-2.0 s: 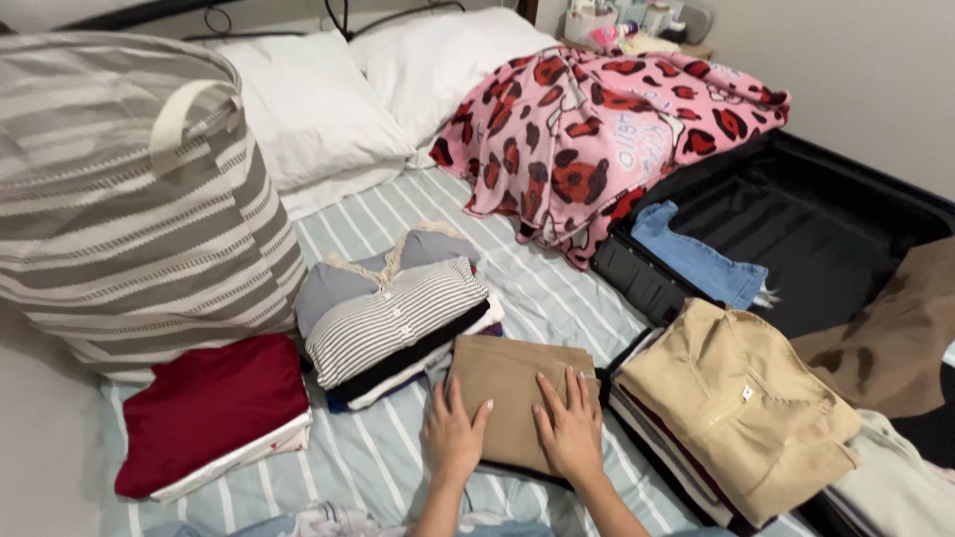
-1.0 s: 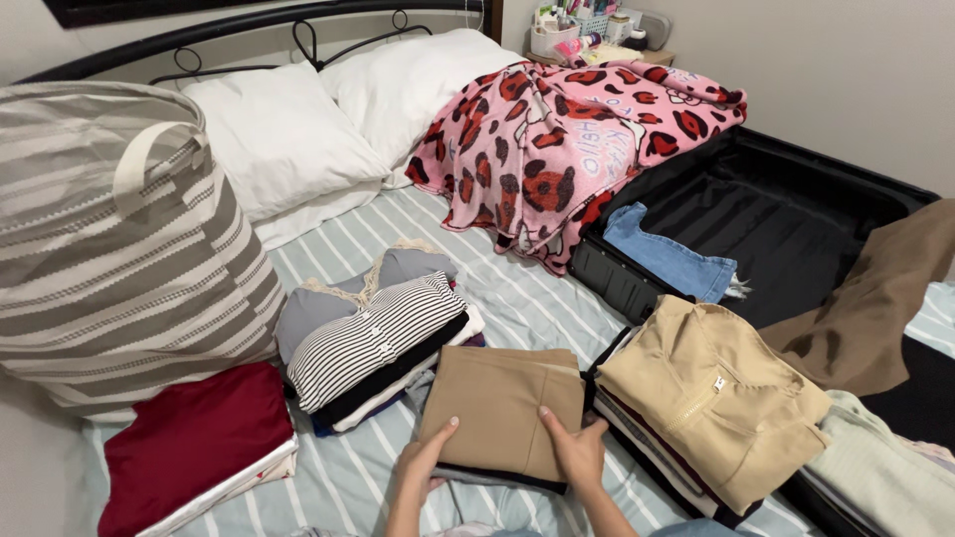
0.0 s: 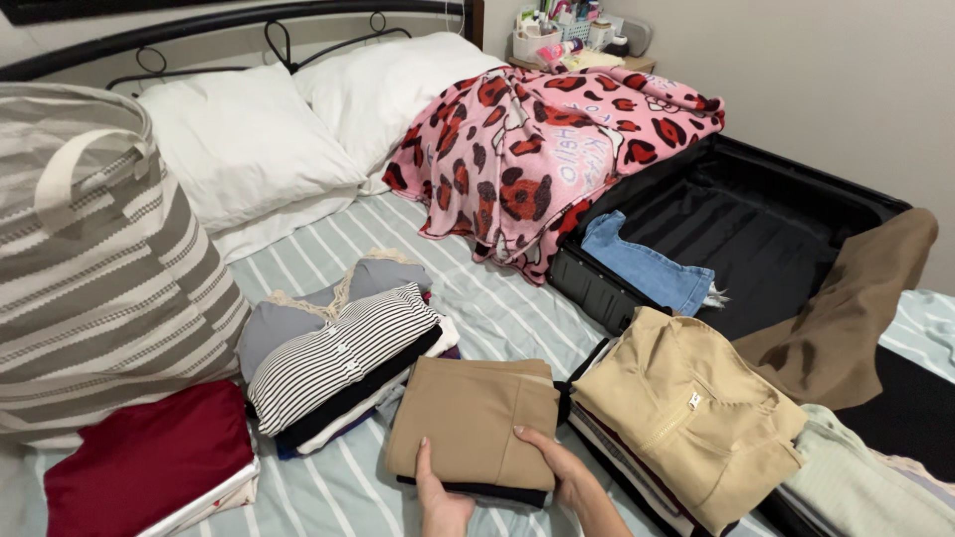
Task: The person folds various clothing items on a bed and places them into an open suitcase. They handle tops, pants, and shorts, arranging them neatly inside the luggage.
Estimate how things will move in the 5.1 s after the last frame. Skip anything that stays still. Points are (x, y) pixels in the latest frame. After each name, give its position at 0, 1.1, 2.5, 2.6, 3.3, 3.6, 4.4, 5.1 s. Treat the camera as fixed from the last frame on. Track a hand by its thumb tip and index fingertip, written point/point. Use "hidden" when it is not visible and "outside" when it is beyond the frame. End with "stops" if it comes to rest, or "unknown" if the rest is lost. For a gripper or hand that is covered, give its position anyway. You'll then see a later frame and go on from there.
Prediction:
folded clothes stack with tan garment on top: (476, 425) (674, 252) (653, 247) (657, 246) (660, 244) (651, 261) (644, 255) (655, 252)
left hand: (419, 440)/(438, 434) (599, 254)/(623, 255) (646, 262)/(618, 230) (647, 271)/(619, 230) (649, 276)/(618, 226) (634, 245)/(608, 231) (634, 244)/(610, 222) (643, 261)/(628, 232)
right hand: (519, 429)/(513, 440) (709, 267)/(692, 270) (651, 278)/(663, 248) (652, 277)/(667, 251) (660, 272)/(684, 256) (669, 262)/(681, 261) (656, 266)/(669, 247) (666, 274)/(689, 291)

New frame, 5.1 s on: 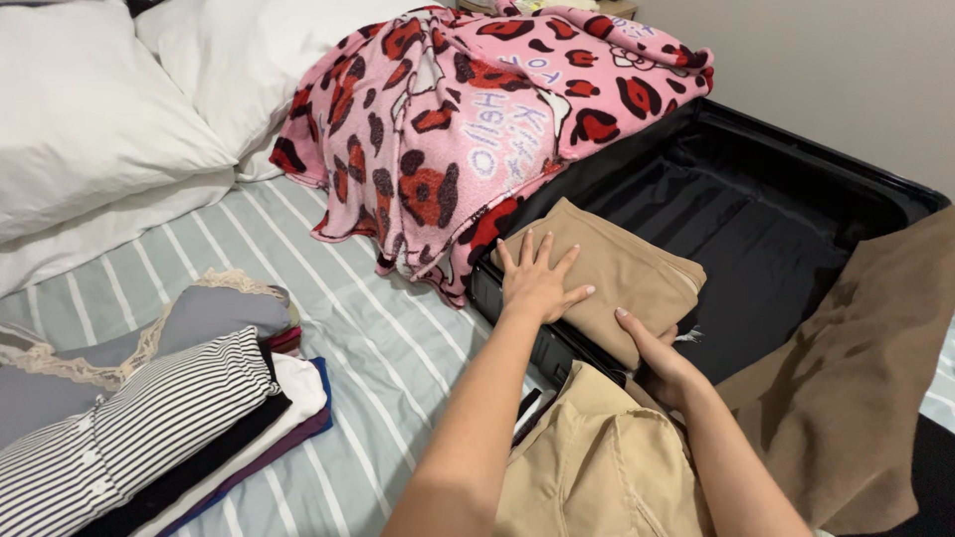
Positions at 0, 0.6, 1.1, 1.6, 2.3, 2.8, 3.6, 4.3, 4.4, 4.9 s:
folded beige zip-up top: (597, 462) (597, 462) (597, 462) (597, 462) (614, 506) (626, 493) (650, 507) (657, 496) (658, 495) (658, 507)
left hand: (592, 290)/(574, 244) (583, 305)/(566, 267) (578, 313)/(561, 277) (511, 460)/(504, 446) outside/(488, 525) outside/(520, 516) outside/(510, 518) (531, 528)/(530, 512) (535, 530)/(534, 508) outside/(531, 514)
right hand: (622, 311)/(657, 326) (625, 314)/(659, 314) (653, 410)/(654, 388) (624, 451)/(647, 426) (643, 434)/(657, 419) outside outside/(605, 504) outside/(637, 480) outside/(636, 479) outside/(630, 489)

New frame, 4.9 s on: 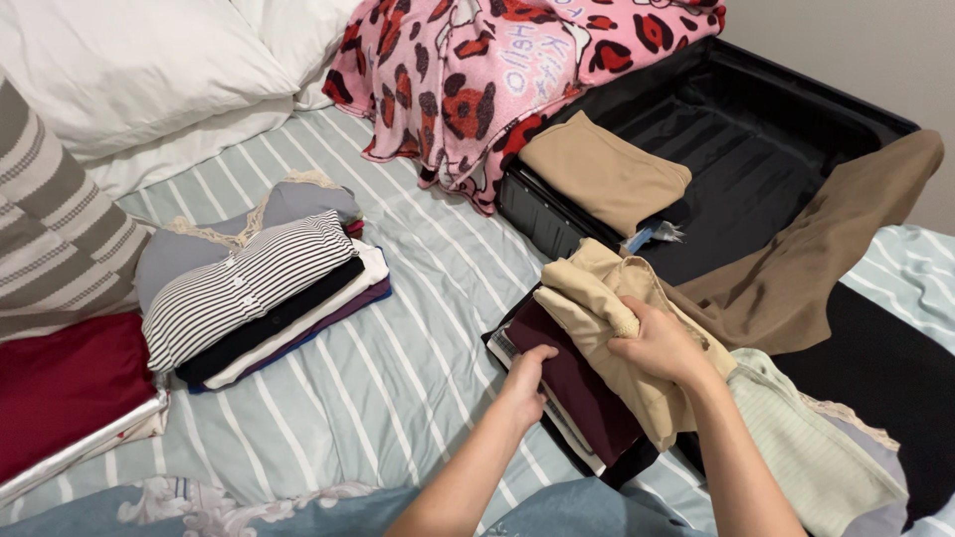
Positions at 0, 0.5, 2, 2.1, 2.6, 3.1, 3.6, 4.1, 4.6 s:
folded clothes stack with red top: (75, 400) (75, 400) (75, 400) (75, 400) (103, 381) (85, 379) (123, 354) (287, 337) (517, 330)
folded beige zip-up top: (634, 331) (639, 331) (615, 366) stops
left hand: (553, 349)/(545, 345) (564, 357)/(545, 353) (165, 375)/(164, 366) (131, 385)/(131, 395) (35, 405)/(77, 439) outside/(19, 394) outside/(21, 378) (127, 387)/(184, 349) (410, 274)/(456, 274)
right hand: (616, 344)/(613, 304) (618, 348)/(615, 309) (243, 347)/(240, 315) (204, 351)/(201, 319) (130, 356)/(128, 332) (123, 345)/(132, 374) (179, 317)/(145, 333) (289, 352)/(315, 318) (581, 340)/(585, 300)

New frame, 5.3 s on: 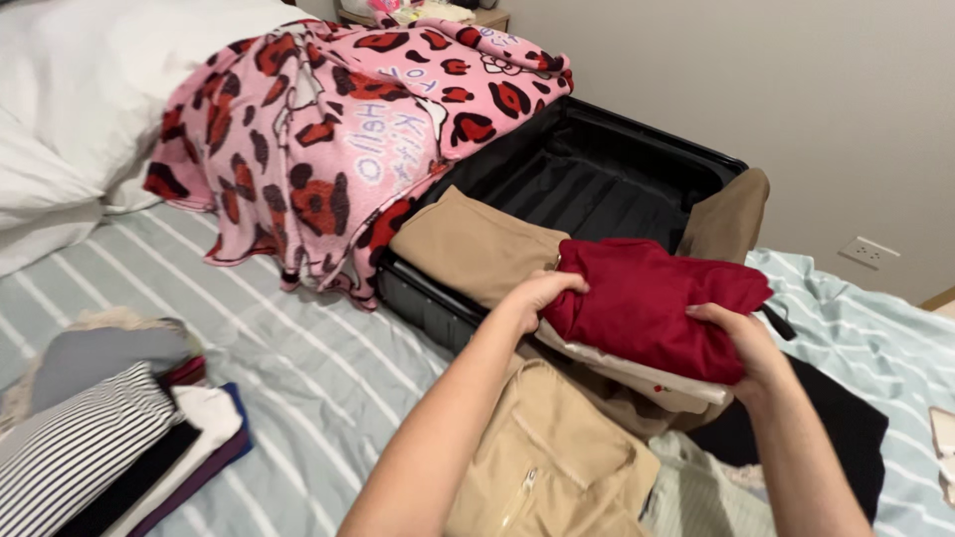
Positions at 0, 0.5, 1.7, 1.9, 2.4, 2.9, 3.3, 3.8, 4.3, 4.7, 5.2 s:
folded clothes stack with red top: (654, 313) (600, 316) (597, 344) stops
left hand: (580, 289)/(581, 286) (552, 302)/(552, 293) (576, 349)/(566, 332) (564, 279)/(549, 223) (536, 326)/(519, 276) (469, 444)/(440, 397) (487, 499)/(468, 450) outside/(594, 472) (661, 490)/(662, 487) (666, 525)/(670, 520) outside/(653, 513)
right hand: (692, 310)/(685, 302) (628, 336)/(625, 333) (584, 364)/(587, 302) (552, 354)/(568, 303) (555, 331)/(577, 296) (565, 402)/(577, 355) (503, 463)/(504, 424) (692, 495)/(702, 454) outside/(691, 471) (730, 527)/(712, 468) (736, 527)/(722, 472)

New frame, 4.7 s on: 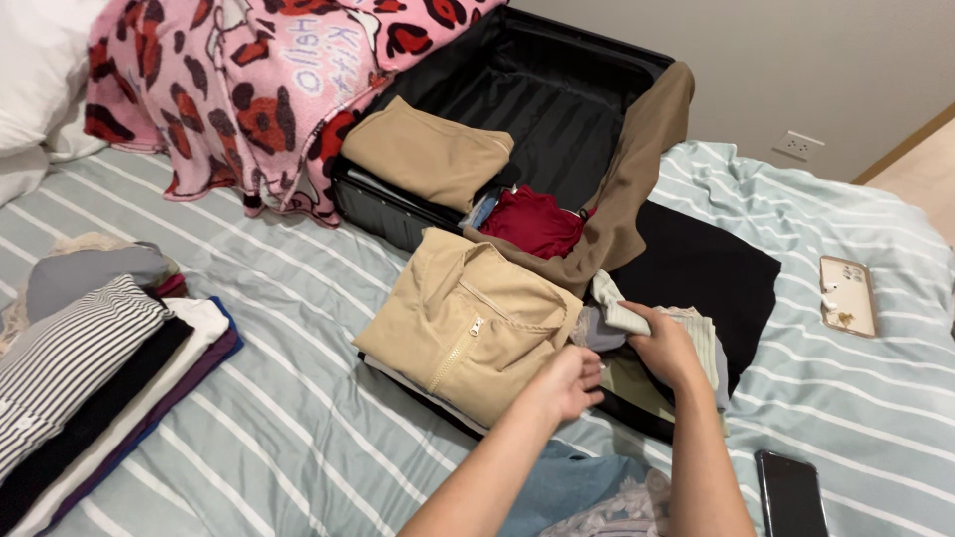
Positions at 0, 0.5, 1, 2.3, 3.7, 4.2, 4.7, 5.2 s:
folded clothes stack with pale green top: (668, 352) (666, 352) (666, 344) (660, 258) (535, 203) (528, 202) (535, 216) (532, 227)
left hand: (593, 356)/(600, 358) (590, 368)/(586, 353) (599, 351)/(595, 332) (630, 249)/(647, 242) (491, 213)/(485, 195) (500, 192)/(499, 181) (509, 219)/(502, 195) (508, 225)/(500, 207)
right hand: (633, 340)/(621, 303) (637, 340)/(629, 306) (620, 343)/(625, 298) (719, 299)/(681, 294) (554, 217)/(565, 203) (555, 228)/(557, 165) (572, 241)/(558, 190) (564, 253)/(555, 200)

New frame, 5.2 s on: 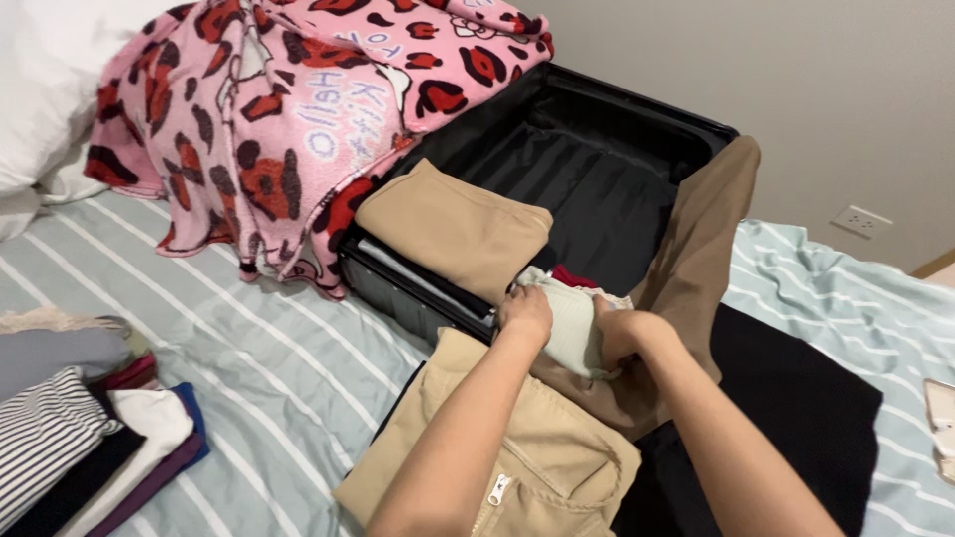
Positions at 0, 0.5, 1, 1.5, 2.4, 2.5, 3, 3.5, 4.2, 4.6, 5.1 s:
folded black and pink garments: (791, 380) (791, 380) (791, 380) (791, 380) (766, 383) (768, 383) (761, 389) (818, 370) (764, 310) (592, 181) (565, 116)
left hand: (537, 310)/(529, 286) (531, 327)/(535, 281) (529, 319)/(526, 287) (557, 362)/(547, 333) (705, 417)/(658, 330) (702, 409)/(651, 323) (682, 387)/(639, 321) (676, 386)/(690, 386) (601, 295)/(619, 284) (470, 130)/(484, 129) (488, 238)/(472, 207)
right hand: (610, 365)/(600, 291) (602, 369)/(597, 287) (594, 344)/(590, 291) (553, 351)/(552, 296) (796, 450)/(847, 460) (792, 454)/(851, 477) (785, 446)/(801, 451) (828, 394)/(835, 376) (881, 341)/(868, 327) (679, 140)/(661, 145) (591, 130)/(589, 128)

